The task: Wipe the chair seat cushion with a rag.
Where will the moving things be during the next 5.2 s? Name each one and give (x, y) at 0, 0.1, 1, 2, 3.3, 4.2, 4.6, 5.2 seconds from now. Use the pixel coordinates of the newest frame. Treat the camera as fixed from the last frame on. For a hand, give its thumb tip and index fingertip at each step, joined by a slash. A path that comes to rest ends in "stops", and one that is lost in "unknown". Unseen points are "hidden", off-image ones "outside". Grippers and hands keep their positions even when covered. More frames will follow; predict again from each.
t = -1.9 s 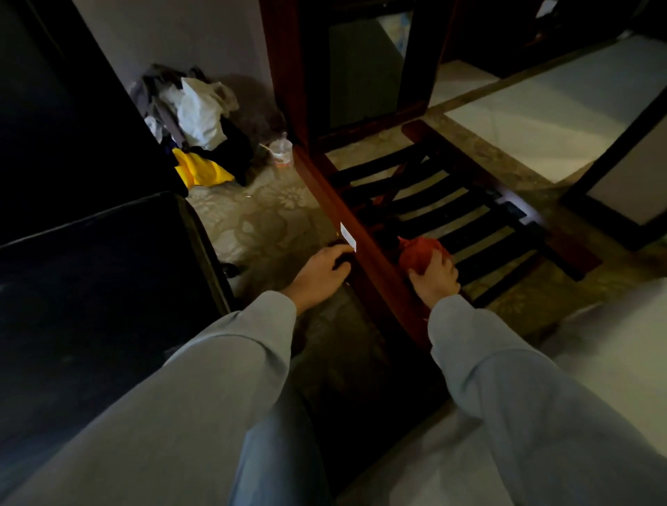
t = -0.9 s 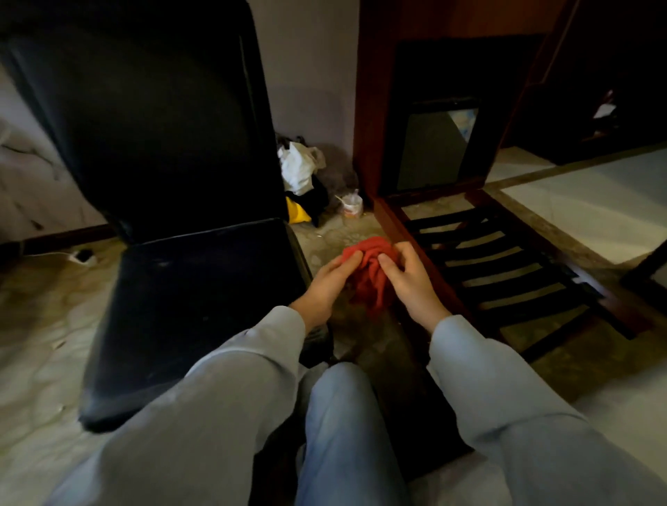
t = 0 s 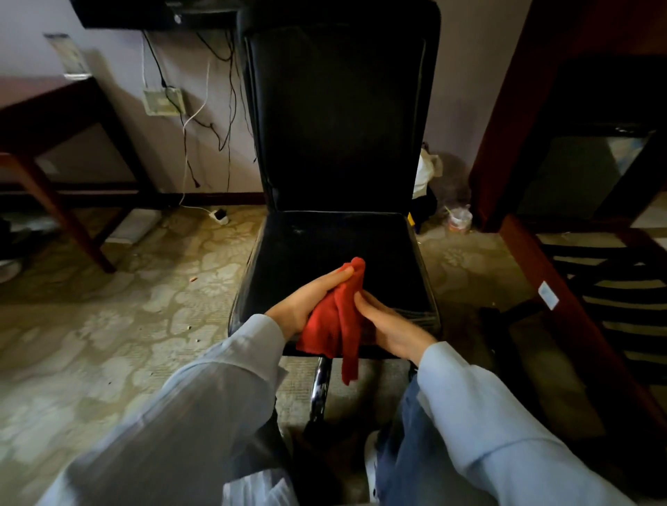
red rag: (336, 318) (331, 321) (288, 330) (261, 334) (234, 294) (267, 320) (226, 274) (279, 300)
black leather swivel chair: (337, 224) (337, 224) (337, 224) (332, 235) (307, 245) stops
left hand: (352, 273)/(364, 278) (348, 277)/(361, 288) (283, 314)/(285, 296) (264, 320)/(264, 306) (227, 283)/(225, 269) (268, 314)/(274, 297) (228, 276)/(229, 259) (274, 308)/(288, 291)
right hand: (347, 292)/(340, 284) (348, 298)/(341, 291) (322, 306)/(310, 302) (313, 321)/(309, 306) (313, 290)/(310, 277) (314, 292)/(314, 284) stops

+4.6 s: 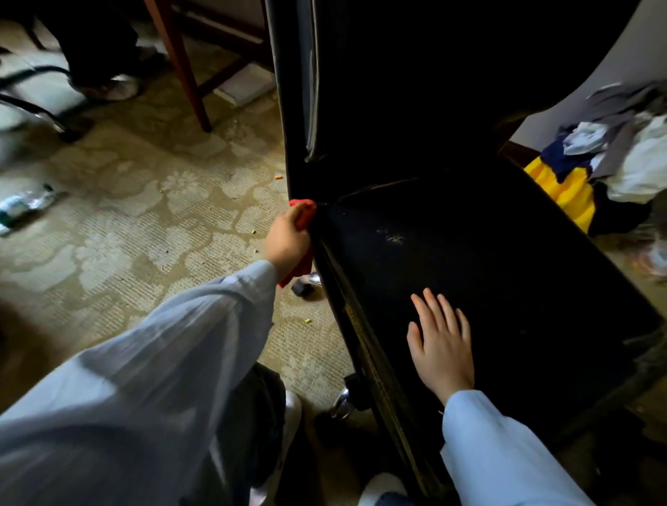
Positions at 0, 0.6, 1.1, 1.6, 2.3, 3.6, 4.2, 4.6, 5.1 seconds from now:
red rag: (301, 224) (356, 310) (335, 200) (383, 286) (365, 228) (349, 322) (332, 340) (354, 400) (341, 251)
black leather swivel chair: (432, 214) (428, 216) (438, 211) (440, 207) (445, 209) (446, 221) (443, 219) (439, 222) (440, 225)
left hand: (302, 229)/(314, 203) (343, 319)/(374, 304) (344, 208)/(347, 194) (375, 290)/(396, 284) (398, 247)/(417, 235) (342, 346)/(357, 319) (326, 337)/(328, 300) (352, 421)/(356, 371) (345, 270)/(346, 250)
right hand: (413, 323)/(416, 301) (411, 322)/(415, 300) (408, 318)/(413, 297) (403, 313)/(411, 298) (402, 309)/(410, 290) (426, 363)/(423, 329) stops

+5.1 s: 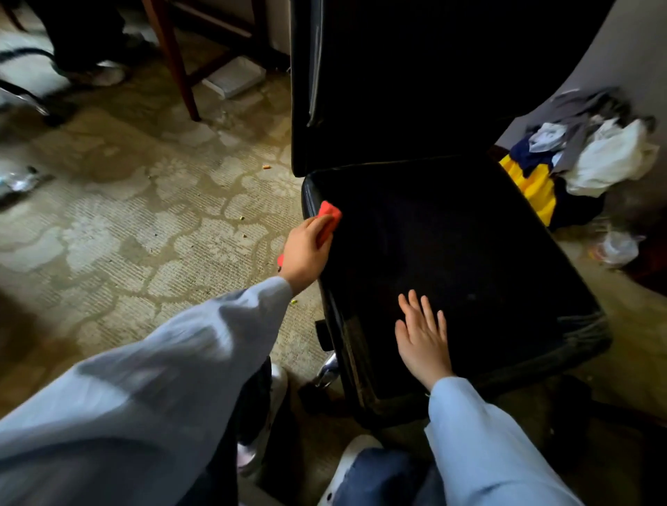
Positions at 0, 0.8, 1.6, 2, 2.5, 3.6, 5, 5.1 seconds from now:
red rag: (326, 221) (363, 258) (372, 301) (339, 302) (327, 295) (308, 312) (297, 339) (338, 362)
black leather swivel chair: (412, 198) (416, 201) (415, 203) (413, 203) (411, 197) (422, 195) (444, 204) (444, 202)
left hand: (330, 237)/(330, 220) (359, 263)/(372, 245) (413, 336)/(413, 324) (342, 268)/(341, 257) (326, 330)/(335, 292) (307, 323)/(313, 286) (336, 361)/(356, 349) (338, 351)/(362, 326)
right hand: (401, 319)/(400, 291) (423, 329)/(422, 300) (439, 340)/(441, 311) (432, 346)/(441, 313) (425, 346)/(439, 312) (403, 337)/(417, 306) (373, 331)/(373, 291) (384, 333)/(375, 293)

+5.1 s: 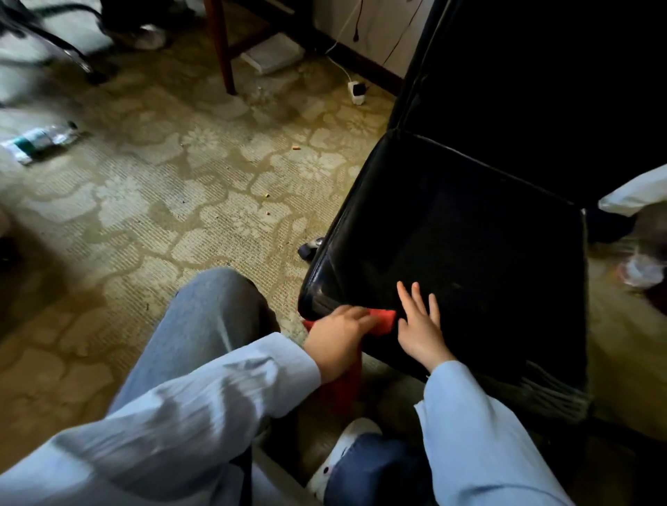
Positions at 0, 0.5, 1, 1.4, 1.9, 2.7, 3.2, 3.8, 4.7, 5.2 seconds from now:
red rag: (360, 339) (339, 274) (391, 318) (372, 345) (372, 391) (372, 320) (304, 212) (343, 225) (346, 227) (324, 260)
left hand: (361, 329)/(387, 309) (380, 286)/(381, 275) (397, 282)/(407, 269) (377, 330)/(376, 296) (372, 361)/(380, 331) (364, 297)/(398, 321) (310, 226)/(308, 199) (338, 241)/(346, 220) (340, 241)/(351, 227) (321, 268)/(331, 260)
right hand: (404, 319)/(400, 280) (416, 328)/(400, 286) (384, 314)/(378, 308) (411, 317)/(396, 331) (440, 327)/(430, 344) (362, 340)/(363, 312) (397, 295)/(388, 277) (386, 286)/(399, 262) (393, 293)/(403, 268) (396, 294)/(405, 268)

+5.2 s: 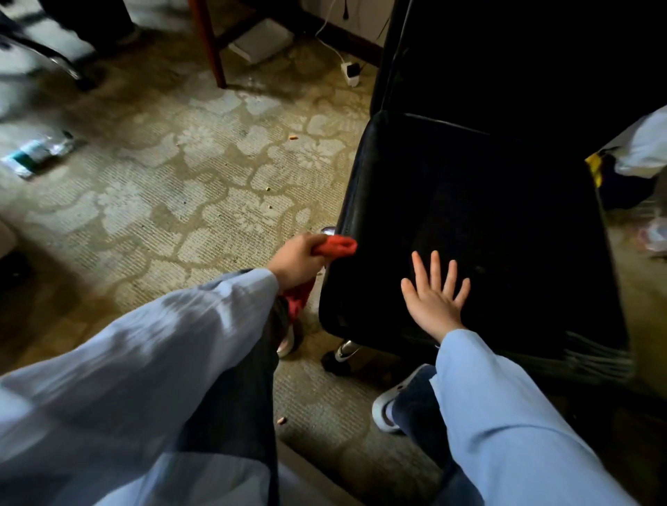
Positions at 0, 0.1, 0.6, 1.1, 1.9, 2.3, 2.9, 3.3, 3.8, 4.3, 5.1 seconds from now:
red rag: (329, 249) (334, 218) (358, 298) (308, 253) (293, 226) (332, 258) (314, 227) (333, 192) (362, 269) (334, 146) (388, 168)
black leather swivel chair: (479, 175) (478, 176) (478, 174) (483, 176) (498, 185) (495, 186) (519, 196) (531, 209) (535, 213) (535, 216) (542, 220)
left hand: (326, 257)/(336, 248) (337, 229)/(340, 214) (354, 321)/(371, 298) (311, 279)/(309, 246) (302, 238)/(293, 215) (346, 280)/(334, 243) (319, 235)/(301, 210) (341, 206)/(334, 188) (363, 279)/(373, 260) (338, 152)/(333, 137) (392, 174)/(389, 158)
right hand: (407, 279)/(415, 251) (406, 279)/(415, 252) (405, 279)/(415, 251) (387, 260)/(401, 236) (404, 301)/(419, 249) (400, 296)/(419, 245) (389, 252)/(397, 224) (414, 260)/(418, 232) (413, 258)/(420, 231) (436, 254)/(444, 232) (474, 255)/(473, 240)

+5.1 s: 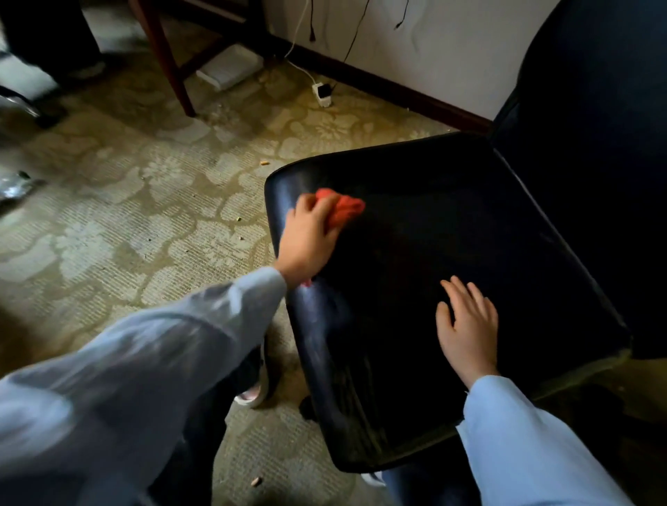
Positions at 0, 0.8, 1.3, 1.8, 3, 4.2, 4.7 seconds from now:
red rag: (339, 210) (421, 301) (362, 189) (349, 193) (393, 212) (440, 218) (513, 215)
left hand: (342, 218)/(340, 197) (434, 306)/(426, 301) (378, 197)/(363, 179) (380, 195)/(375, 173) (433, 212)/(428, 198) (491, 225)/(482, 215) (516, 214)/(538, 208)
right hand: (443, 301)/(443, 281) (455, 305)/(455, 286) (453, 307)/(454, 284) (452, 307)/(454, 283) (519, 315)/(526, 293) (538, 322)/(536, 300) (565, 360)/(569, 335)

